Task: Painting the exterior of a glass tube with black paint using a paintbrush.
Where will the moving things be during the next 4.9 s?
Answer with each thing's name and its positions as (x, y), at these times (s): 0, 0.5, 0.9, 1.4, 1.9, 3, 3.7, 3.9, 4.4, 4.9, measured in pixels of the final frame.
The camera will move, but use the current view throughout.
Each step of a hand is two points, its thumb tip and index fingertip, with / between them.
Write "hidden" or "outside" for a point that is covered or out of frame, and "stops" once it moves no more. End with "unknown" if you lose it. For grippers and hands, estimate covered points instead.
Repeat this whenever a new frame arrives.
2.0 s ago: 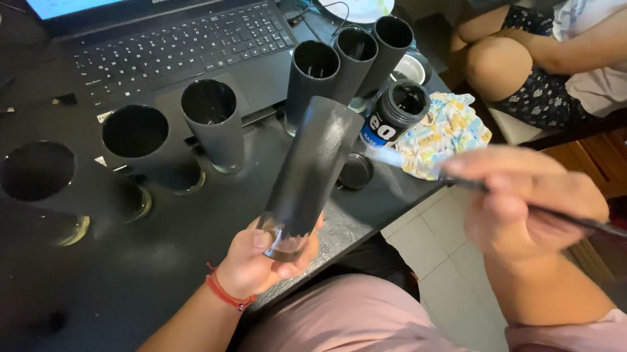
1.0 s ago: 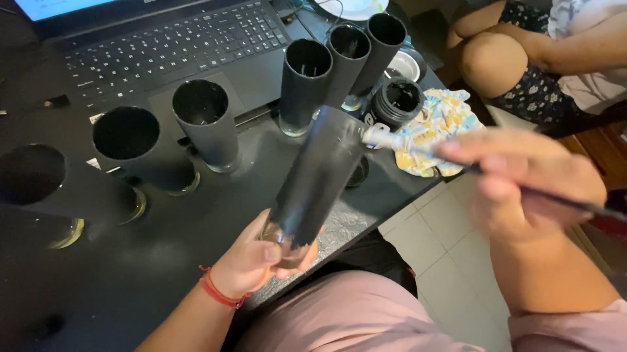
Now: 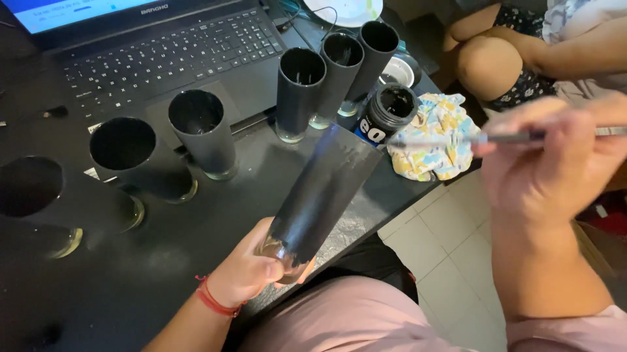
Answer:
black-painted tall glass: (318, 200) (320, 201) (322, 196) (328, 191) (330, 193) (322, 187) stops
black-handled paintbrush: (514, 138) (505, 161) (514, 183) (510, 156) (503, 177) (496, 168) (461, 231) (448, 242) (461, 236) (478, 165)
left hand: (279, 267)/(305, 234) (285, 266)/(316, 244) (299, 263)/(313, 240) (313, 257)/(312, 234) (315, 258)/(305, 239) (311, 251)/(299, 228) (314, 249)/(292, 207) (311, 247)/(293, 218) (311, 244)/(290, 214) (309, 241)/(287, 207)
right hand: (560, 118)/(559, 126) (533, 150)/(544, 161) (526, 168)/(529, 177) (509, 148)/(511, 151) (497, 157)/(505, 171) (485, 145)/(485, 159) (443, 217)/(449, 225) (440, 222)/(466, 235) (450, 217)/(472, 227) (473, 148)/(466, 162)

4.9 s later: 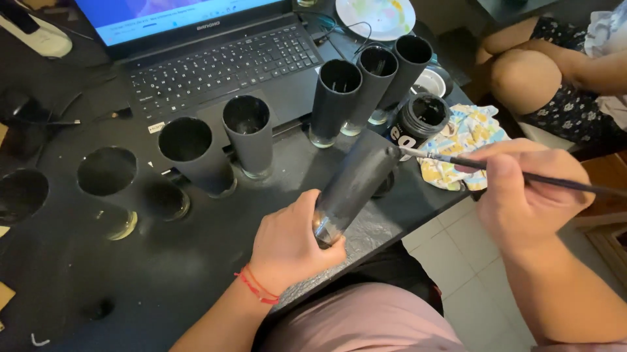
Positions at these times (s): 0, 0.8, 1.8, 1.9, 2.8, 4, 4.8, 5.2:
black-painted tall glass: (354, 187) (355, 188) (326, 166) (327, 167) (325, 163) (344, 188) (339, 181) (332, 178)
black-handled paintbrush: (509, 172) (523, 194) (460, 95) (455, 96) (543, 75) (509, 191) (496, 201) (451, 238)
left hand: (338, 240)/(318, 207) (338, 241)/(319, 214) (338, 233)/(319, 199) (339, 234)/(319, 197) (337, 232)/(330, 200) (317, 253)/(350, 252) (337, 264)/(346, 248) (317, 253)/(345, 230)
right hand: (505, 155)/(498, 169) (520, 182)/(512, 187) (439, 97)/(447, 103) (438, 94)/(444, 105) (550, 60)/(536, 68) (545, 245)/(517, 208) (521, 252)/(506, 218) (480, 274)/(443, 232)

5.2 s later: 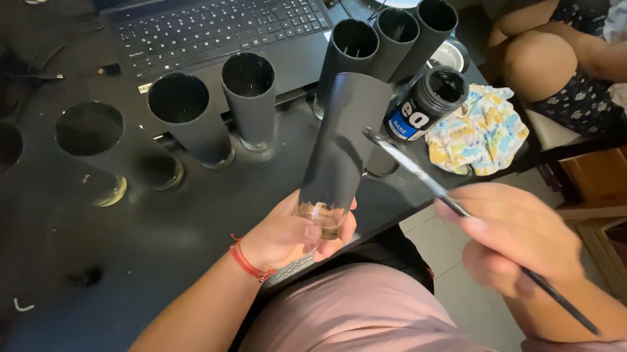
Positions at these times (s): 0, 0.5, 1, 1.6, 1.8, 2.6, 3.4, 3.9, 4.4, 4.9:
black-painted tall glass: (343, 154) (343, 157) (343, 155) (352, 157) (353, 157) (349, 149) (354, 147) (356, 172) (359, 175) (362, 170)
black-handled paintbrush: (475, 225) (447, 208) (490, 252) (512, 198) (505, 224) (473, 269) (455, 262) (551, 204) (566, 203) (518, 239)
left hand: (324, 234)/(353, 211) (320, 242)/(354, 213) (328, 246)/(338, 236) (335, 245)/(346, 219) (337, 242)/(343, 214) (329, 237)/(340, 223) (344, 232)/(339, 205) (322, 261)/(355, 234) (335, 259)/(345, 245) (340, 251)/(334, 226)
right hand: (506, 266)/(466, 218) (460, 242)/(431, 209) (500, 256)/(453, 227) (529, 221)/(474, 191) (514, 243)/(462, 216) (478, 273)/(438, 245) (446, 262)/(409, 241) (596, 218)/(524, 190) (581, 237)/(531, 204) (534, 232)/(493, 218)

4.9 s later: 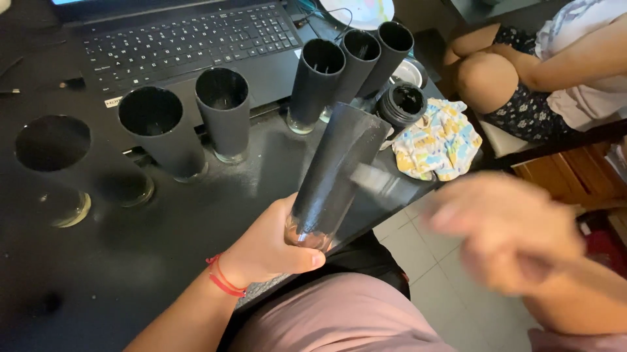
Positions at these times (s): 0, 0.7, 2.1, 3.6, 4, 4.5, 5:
black-painted tall glass: (336, 177) (330, 173) (311, 168) (319, 173) (316, 174) (316, 185) (310, 189)
black-handled paintbrush: (475, 230) (456, 270) (441, 253) (452, 231) (438, 239) (483, 203) (465, 267)
left hand: (319, 255)/(313, 231) (300, 251)/(333, 228) (252, 244)/(307, 256) (263, 259)/(317, 257) (254, 257)/(318, 256) (243, 257)/(308, 270) (235, 260)/(310, 266)
right hand: (487, 222)/(453, 213) (461, 265)/(424, 247) (454, 244)/(423, 236) (457, 225)/(453, 224) (425, 247)/(425, 227) (464, 217)/(461, 207) (452, 256)/(447, 248)

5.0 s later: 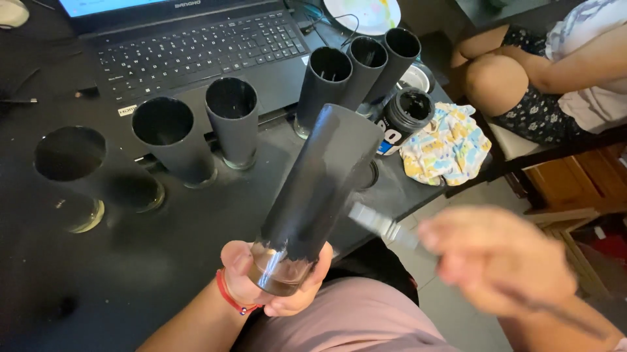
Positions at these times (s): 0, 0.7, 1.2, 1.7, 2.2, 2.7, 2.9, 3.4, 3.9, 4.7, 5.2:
black-painted tall glass: (317, 196) (328, 199) (334, 201) (337, 198) (337, 187) (328, 178) (330, 179) (329, 177) (329, 183) (328, 184) (326, 193)
black-handled paintbrush: (475, 277) (528, 241) (513, 245) (516, 234) (489, 229) (469, 262) (459, 287) (448, 297) (454, 296) (470, 248) (546, 126)
left hand: (244, 267)/(318, 273) (252, 271)/(318, 277) (277, 276)/(330, 267) (294, 278)/(309, 268) (294, 270)/(318, 254) (284, 265)/(319, 263) (284, 266)/(318, 262) (285, 262)/(319, 254) (287, 268)/(314, 260) (268, 271)/(322, 268) (277, 275)/(320, 271)
right hand: (462, 265)/(456, 257) (506, 237)/(513, 225) (487, 232)/(489, 220) (491, 239)/(485, 232) (477, 246)/(484, 245) (456, 276)/(463, 278) (442, 288)/(430, 272) (425, 286)/(415, 260) (438, 290)/(420, 262) (460, 243)/(464, 246) (554, 114)/(553, 128)

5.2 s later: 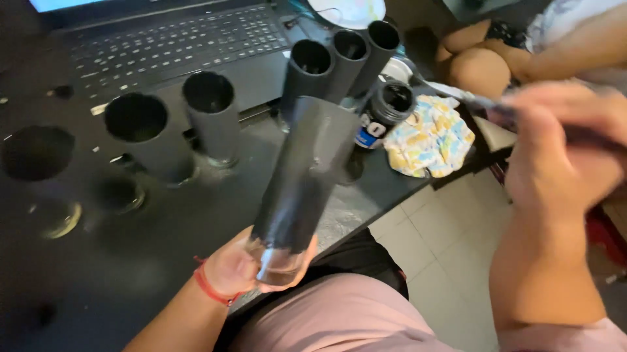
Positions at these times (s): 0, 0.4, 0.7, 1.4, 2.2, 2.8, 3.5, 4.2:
black-handled paintbrush: (519, 114) (457, 73) (435, 81) (418, 78) (428, 77) (526, 96) (434, 175) (451, 231)
left hand: (254, 273)/(302, 267) (277, 268)/(285, 263) (279, 263)/(292, 262) (274, 260)/(282, 257) (279, 263)/(280, 255) (287, 257)/(290, 256) (256, 260)/(308, 255) (261, 267)/(292, 260)
right hand: (526, 102)/(526, 116) (423, 77)/(437, 85) (402, 85)/(418, 99) (392, 81)/(405, 88) (405, 79)/(424, 99) (575, 76)/(546, 90) (461, 198)/(446, 178) (479, 239)/(463, 214)

